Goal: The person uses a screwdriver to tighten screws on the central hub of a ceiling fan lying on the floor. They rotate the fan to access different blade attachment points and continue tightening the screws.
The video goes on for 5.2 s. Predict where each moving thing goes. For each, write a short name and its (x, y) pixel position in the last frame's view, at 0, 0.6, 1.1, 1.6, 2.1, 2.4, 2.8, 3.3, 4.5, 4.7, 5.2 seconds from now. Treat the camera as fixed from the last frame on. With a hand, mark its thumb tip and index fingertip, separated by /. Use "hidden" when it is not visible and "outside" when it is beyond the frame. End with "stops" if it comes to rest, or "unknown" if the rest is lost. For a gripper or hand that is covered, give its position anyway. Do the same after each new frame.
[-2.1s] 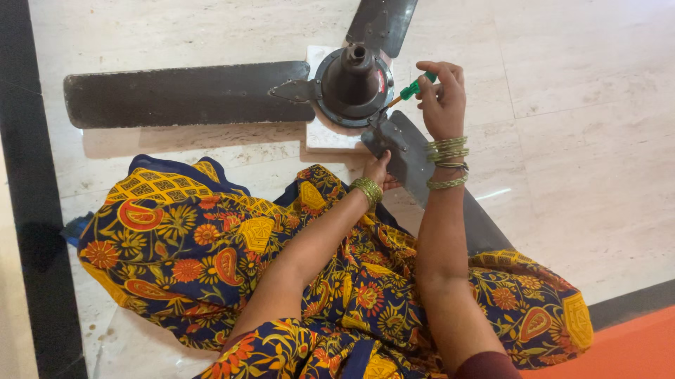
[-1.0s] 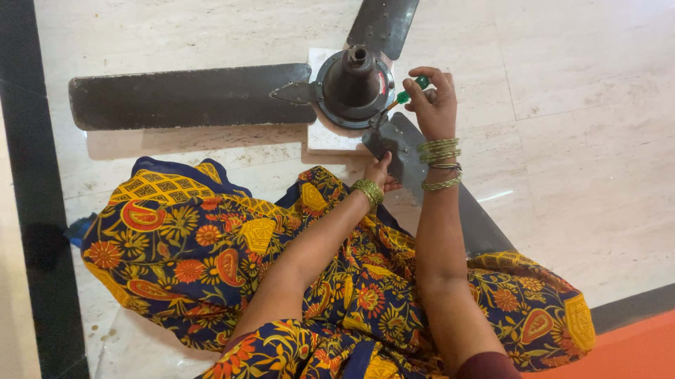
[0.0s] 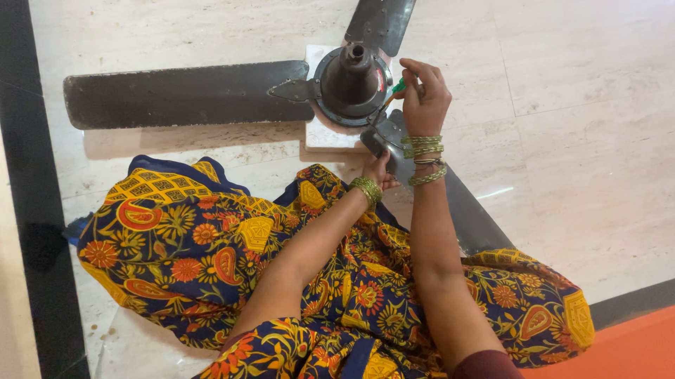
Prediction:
green-handled screwdriver: (398, 89) (401, 90) (399, 93) (433, 92) (509, 136) (395, 138) (431, 195) (444, 188) (423, 106) (421, 106) (417, 106)
dark brown three-blade ceiling fan: (352, 85) (352, 86) (352, 86) (352, 89) (368, 100) (366, 104) (360, 102) (360, 101) (351, 102) stops
left hand: (388, 149)/(387, 150) (388, 150)/(390, 151) (387, 150)/(386, 154) (349, 122)/(345, 123) (303, 103)/(310, 98) (298, 109)/(305, 105) (304, 109)/(313, 103) (303, 110)/(311, 106) (363, 139)/(362, 140) (365, 142)/(364, 142) (366, 141)/(370, 145)
right hand: (407, 74)/(404, 62) (411, 73)/(411, 63) (411, 74)/(412, 64) (448, 74)/(467, 52) (547, 106)/(557, 91) (380, 146)/(396, 135) (397, 172)/(396, 161) (405, 169)/(404, 153) (436, 91)/(438, 82) (434, 91)/(437, 83) (433, 92)/(437, 87)

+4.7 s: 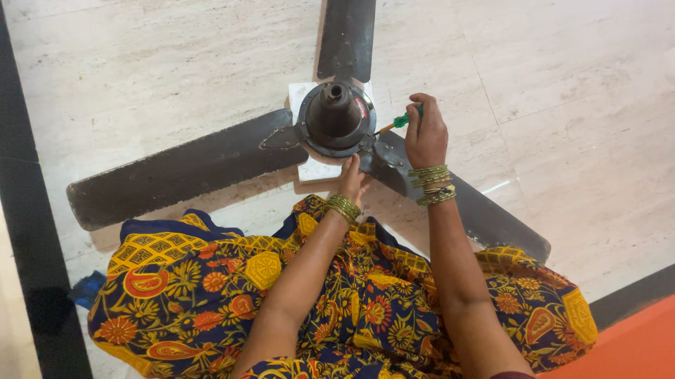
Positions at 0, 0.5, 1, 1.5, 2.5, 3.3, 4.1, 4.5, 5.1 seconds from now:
green-handled screwdriver: (401, 121) (398, 121) (402, 120) (401, 121) (402, 115) (398, 110) (395, 112) (392, 109) (374, 102)
right hand: (412, 106)/(414, 97) (412, 106)/(415, 100) (418, 105)/(420, 99) (416, 105)/(418, 100) (417, 96)/(418, 91) (415, 95)/(416, 90) (410, 97)/(412, 91) (407, 98)/(413, 78) (387, 125)/(374, 120)

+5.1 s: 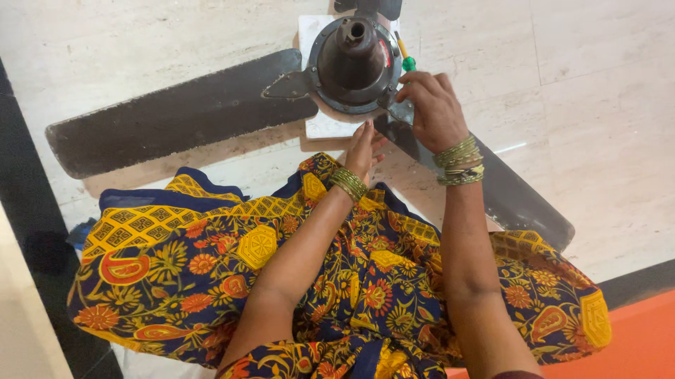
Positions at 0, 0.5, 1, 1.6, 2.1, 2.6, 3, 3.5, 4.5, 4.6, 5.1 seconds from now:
green-handled screwdriver: (408, 63) (438, 81) (432, 80) (437, 82) (436, 78) (432, 80) (431, 81) (431, 80) (429, 79) (430, 77) (429, 85)
right hand: (419, 96)/(405, 89) (456, 67)/(463, 59) (451, 64)/(457, 61) (456, 63)/(462, 63) (455, 61)/(460, 62) (448, 63)/(452, 63) (447, 64)/(450, 64) (447, 65)/(450, 64) (443, 65)/(446, 57) (446, 65)/(454, 48) (442, 71)/(454, 51)

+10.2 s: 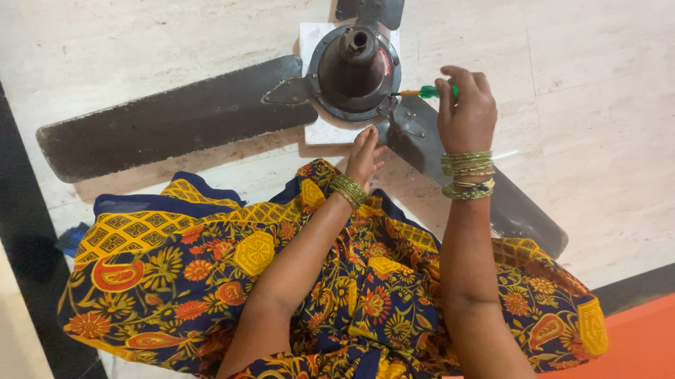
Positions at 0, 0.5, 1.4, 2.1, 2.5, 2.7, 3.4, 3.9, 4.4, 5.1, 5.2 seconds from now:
right hand: (444, 77)/(448, 68) (436, 103)/(442, 98) (438, 100)/(443, 98) (439, 103)/(445, 100) (435, 91)/(449, 81) (444, 85)/(444, 72) (454, 70)/(458, 52) (455, 72)/(457, 61) (453, 71)/(459, 58) stops

